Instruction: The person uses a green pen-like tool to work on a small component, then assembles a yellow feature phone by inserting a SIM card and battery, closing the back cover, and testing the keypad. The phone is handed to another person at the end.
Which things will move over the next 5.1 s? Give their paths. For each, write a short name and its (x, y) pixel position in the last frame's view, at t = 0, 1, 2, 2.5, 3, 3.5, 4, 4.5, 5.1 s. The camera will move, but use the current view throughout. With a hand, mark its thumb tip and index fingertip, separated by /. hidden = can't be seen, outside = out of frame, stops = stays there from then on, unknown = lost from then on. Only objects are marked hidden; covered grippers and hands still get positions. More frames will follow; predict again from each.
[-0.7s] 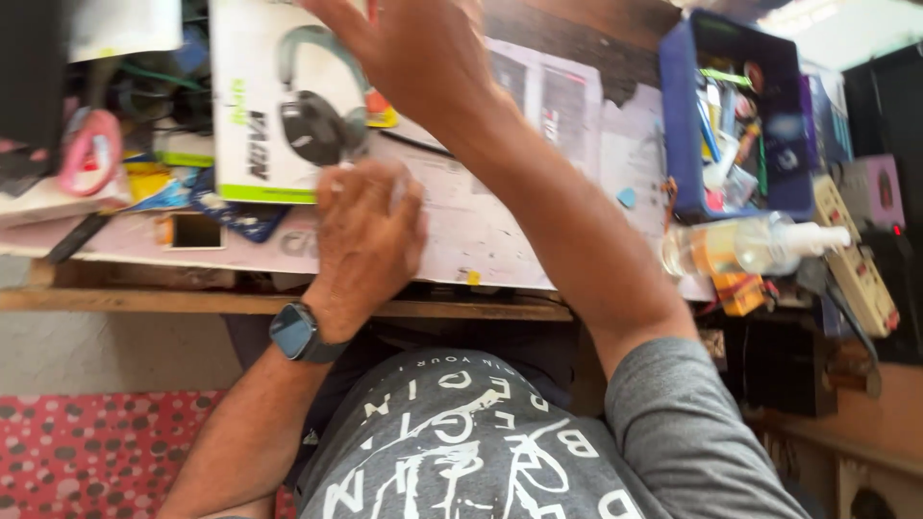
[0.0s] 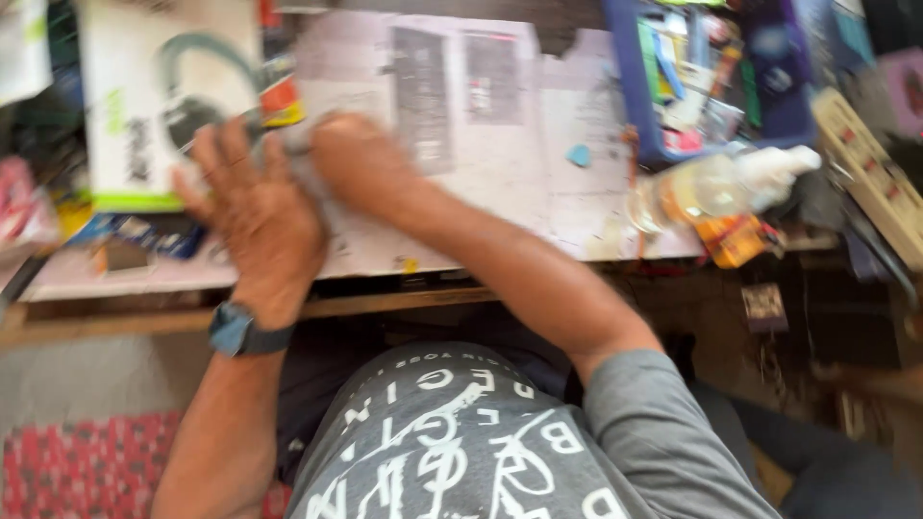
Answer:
small blue pry pick: (578, 154) hidden (559, 178) hidden hidden hidden hidden hidden hidden
left hand: (292, 174)/(274, 144) (318, 186)/(317, 182) (445, 34)/(449, 31) (450, 52)/(447, 50) (452, 50)/(450, 50) (452, 50)/(441, 49) (442, 46)/(437, 46) (442, 43)/(439, 47) (448, 37)/(448, 51)
right hand: (328, 153)/(327, 155) (557, 166)/(549, 155) (556, 191)/(555, 167) (591, 177)/(592, 170) (521, 94)/outside (411, 4)/outside (422, 27)/outside (425, 31)/(440, 10) (433, 27)/(434, 34)

